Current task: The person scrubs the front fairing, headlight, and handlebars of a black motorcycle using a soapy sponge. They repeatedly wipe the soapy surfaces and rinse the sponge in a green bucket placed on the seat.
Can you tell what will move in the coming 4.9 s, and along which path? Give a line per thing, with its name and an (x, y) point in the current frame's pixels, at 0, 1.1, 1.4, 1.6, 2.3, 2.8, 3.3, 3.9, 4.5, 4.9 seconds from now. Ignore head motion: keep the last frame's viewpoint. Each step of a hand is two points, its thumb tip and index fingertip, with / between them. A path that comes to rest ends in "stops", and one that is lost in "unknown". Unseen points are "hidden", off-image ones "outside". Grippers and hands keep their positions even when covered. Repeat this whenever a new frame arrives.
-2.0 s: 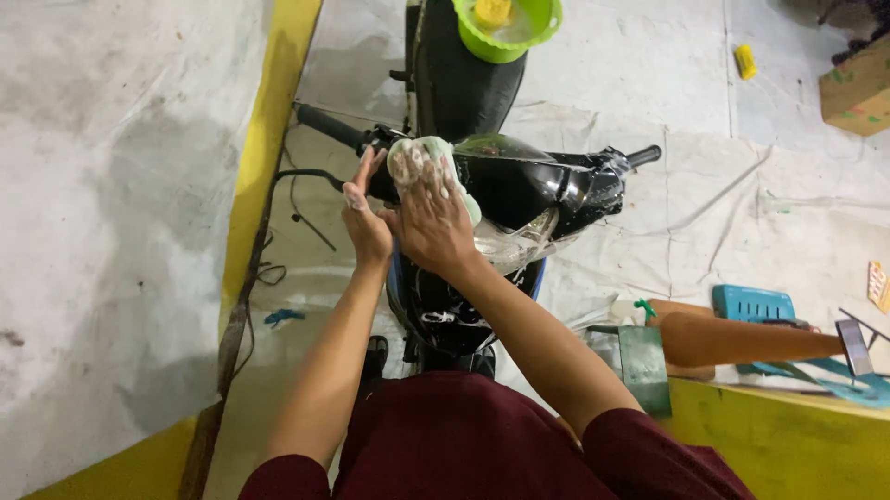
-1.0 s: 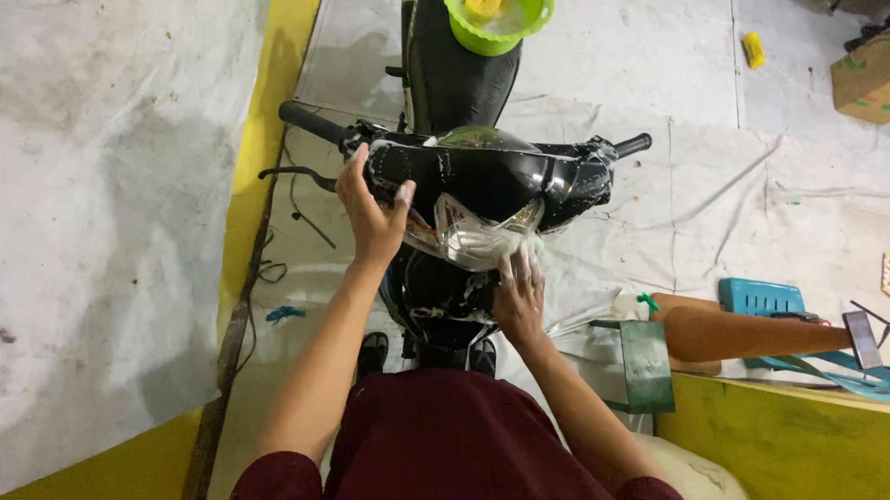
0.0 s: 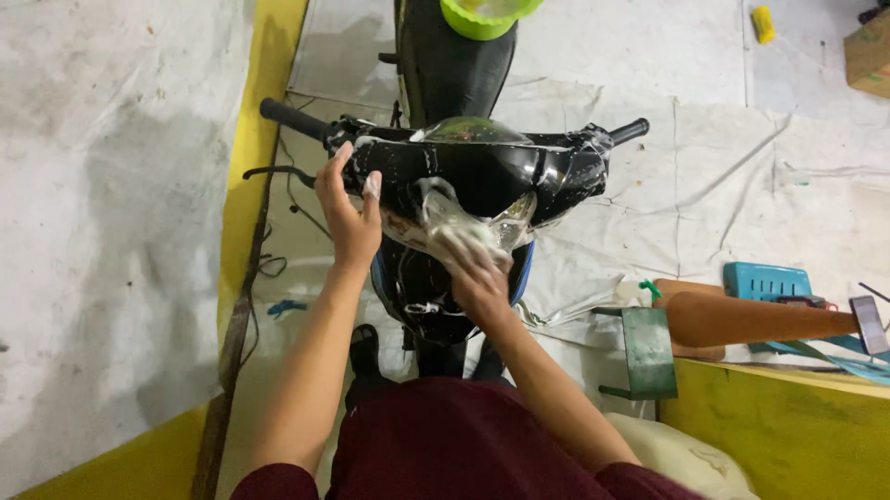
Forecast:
pale green soapy sponge: (469, 239) (524, 252) (539, 244) (532, 249) (505, 229) (436, 230) (422, 258) (395, 242) (382, 234) (432, 269)
left hand: (375, 174)/(349, 148) (373, 175)/(345, 148) (374, 175)/(349, 148) (375, 175)/(349, 149) (414, 239)/(385, 222) (396, 259)/(438, 240) (403, 255)/(406, 256) (420, 247)/(414, 236) (401, 229)/(398, 212) (433, 287)/(439, 273)
right hand: (461, 264)/(446, 247) (532, 244)/(563, 227) (548, 236)/(569, 221) (532, 246)/(560, 225) (481, 266)/(495, 230) (428, 267)/(415, 245) (431, 295)/(414, 279) (460, 280)/(464, 274) (456, 291)/(459, 285) (459, 286)/(461, 278)

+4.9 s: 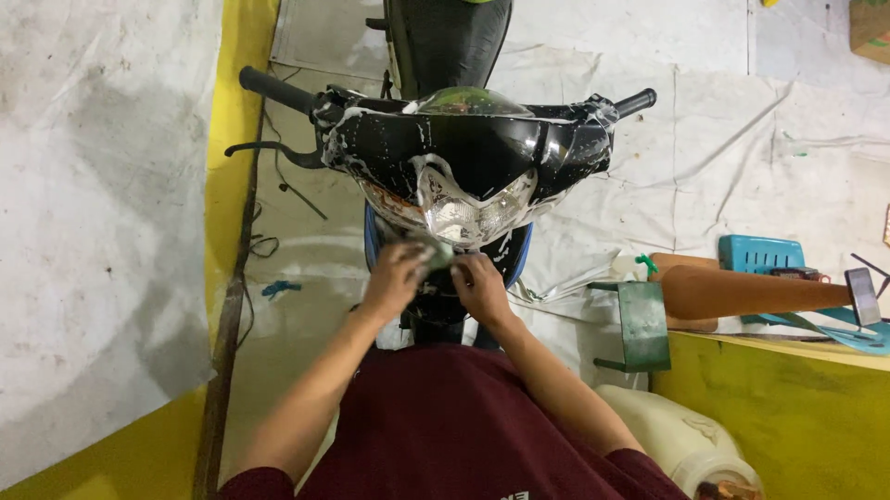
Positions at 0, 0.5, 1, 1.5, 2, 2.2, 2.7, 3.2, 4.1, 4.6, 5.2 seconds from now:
pale green soapy sponge: (426, 253) (439, 258) (451, 254) (492, 252) (531, 214) (493, 241) (485, 250) (542, 203) (501, 277) (404, 303) (435, 256)
left hand: (426, 272)/(433, 257) (389, 241)/(387, 228) (426, 247)/(419, 223) (425, 247)/(419, 222) (444, 258)/(429, 223) (435, 252)/(432, 224) (425, 253)/(431, 221) (426, 257)/(427, 228) (418, 286)/(412, 283) (399, 295)/(390, 291) (429, 265)/(428, 249)
right hand: (454, 270)/(455, 261) (441, 280)/(436, 254) (445, 270)/(433, 259) (488, 247)/(506, 219) (507, 212)/(518, 193) (475, 247)/(491, 215) (468, 263)/(473, 247) (518, 194)/(535, 172) (494, 293)/(502, 275) (405, 317)/(413, 293) (436, 276)/(453, 254)

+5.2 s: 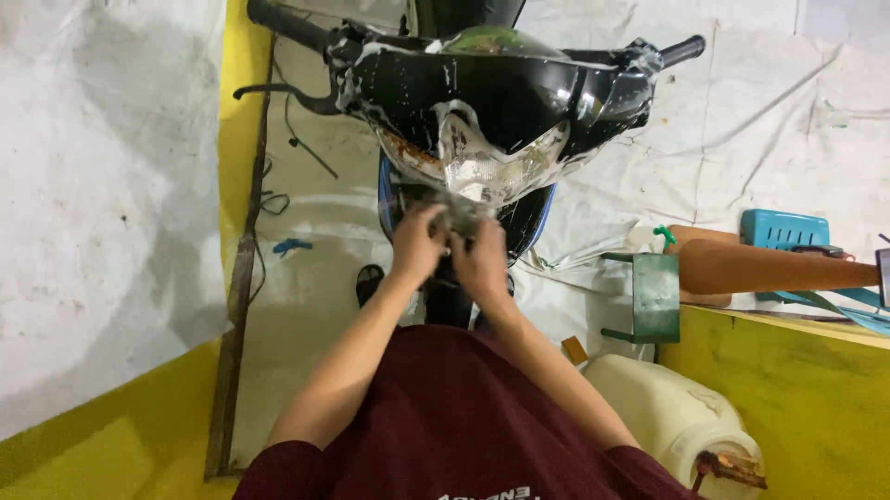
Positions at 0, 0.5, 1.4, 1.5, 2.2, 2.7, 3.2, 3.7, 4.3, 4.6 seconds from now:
pale green soapy sponge: (453, 215) (423, 202) (391, 214) (391, 199) (391, 235) (409, 194) (408, 207) (407, 221) (391, 208) (395, 218)
left hand: (447, 225)/(446, 208) (420, 209)/(404, 189) (385, 226)/(373, 211) (384, 206)/(373, 185) (386, 246)/(367, 228) (409, 193)/(387, 160) (409, 217)/(384, 196) (406, 232)/(383, 212) (391, 215)/(368, 207) (395, 225)/(375, 216)
right hand: (454, 236)/(473, 214) (442, 238)/(430, 205) (441, 258)/(433, 241) (446, 262)/(440, 246) (451, 259)/(462, 256) (451, 258)/(464, 255) (449, 256)/(462, 254) stops

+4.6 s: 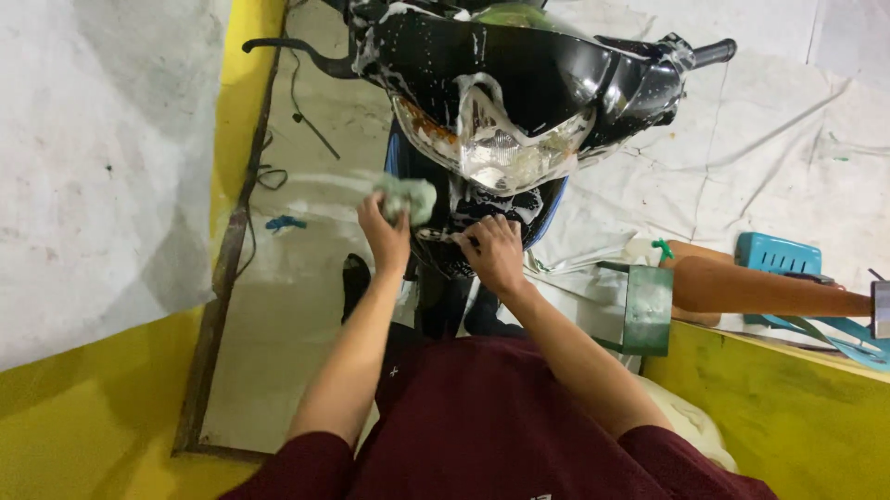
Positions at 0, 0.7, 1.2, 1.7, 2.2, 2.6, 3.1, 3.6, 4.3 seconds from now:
pale green soapy sponge: (406, 199) (422, 261) (427, 169) (523, 199) (517, 205) (575, 165) (544, 207) (483, 277) (570, 178)
left hand: (405, 206)/(385, 193) (415, 267)/(404, 257) (433, 178)/(409, 149) (469, 197)/(464, 185) (483, 187)/(474, 154) (486, 189)/(478, 154) (485, 190)/(478, 165) (489, 194)/(483, 162) (486, 203)/(474, 161)
right hand: (456, 236)/(468, 236) (459, 242)/(467, 238) (464, 238)/(457, 219) (502, 210)/(510, 192) (504, 214)/(520, 195) (561, 147)/(581, 129) (540, 225)/(546, 210) (477, 280)/(484, 274) (559, 176)/(574, 167)

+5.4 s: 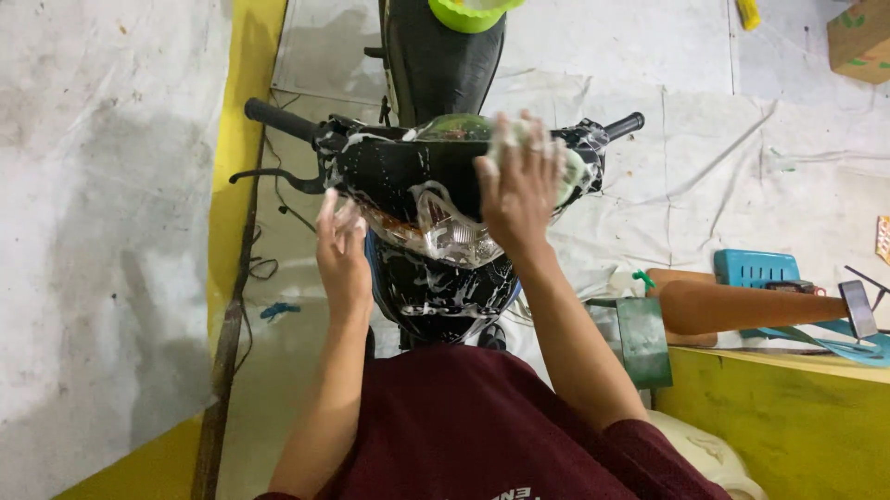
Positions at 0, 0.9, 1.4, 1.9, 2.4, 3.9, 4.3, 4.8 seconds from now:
pale green soapy sponge: (535, 156) (389, 160) (535, 166) (573, 152) (540, 160) (379, 155) (441, 165) (583, 163)
left hand: (355, 222)/(332, 191) (340, 219)/(324, 187) (355, 216)/(326, 184) (355, 212)/(323, 184) (338, 200)/(323, 182) (327, 203)/(322, 180) (401, 204)/(379, 169) (517, 279)/(515, 229)
right hand: (490, 154)/(512, 113) (352, 218)/(332, 189) (508, 178)/(518, 141) (559, 158)/(560, 124) (517, 165)/(526, 128) (356, 219)/(326, 178) (403, 219)/(398, 188) (546, 168)/(561, 148)

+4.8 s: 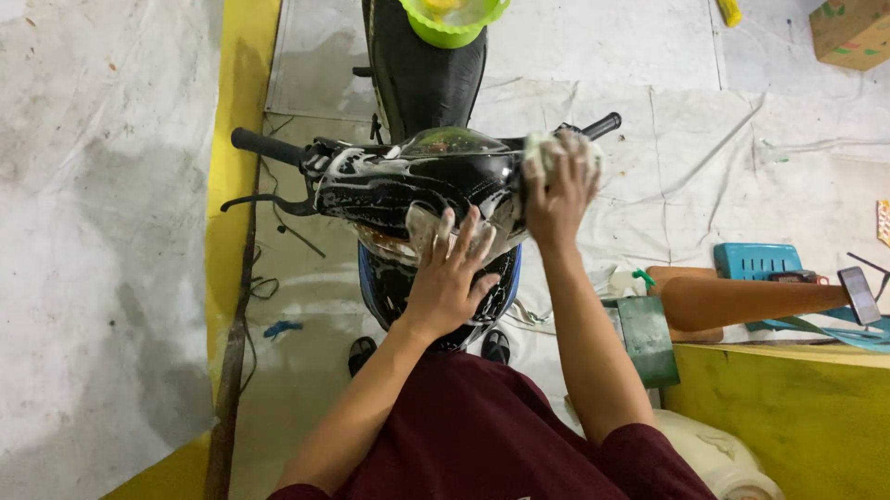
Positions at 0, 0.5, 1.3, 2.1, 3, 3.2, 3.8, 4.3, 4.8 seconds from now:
pale green soapy sponge: (559, 160) (535, 178) (373, 233) (497, 257) (521, 235) (532, 226) (531, 164) (545, 145) (428, 160)
left hand: (498, 277)/(493, 228) (490, 315)/(496, 285) (310, 230)/(331, 209) (402, 260)/(439, 253) (409, 263)/(432, 261) (412, 263)/(431, 258) (342, 219)/(308, 212) (340, 195)/(315, 184) (332, 202)/(316, 184)
right hand: (522, 167)/(537, 146) (500, 212)/(513, 186) (371, 278)/(346, 248) (474, 273)/(483, 260) (518, 243)/(527, 238) (533, 229)/(543, 219) (524, 194)/(528, 163) (537, 145)/(527, 126) (375, 192)/(386, 139)

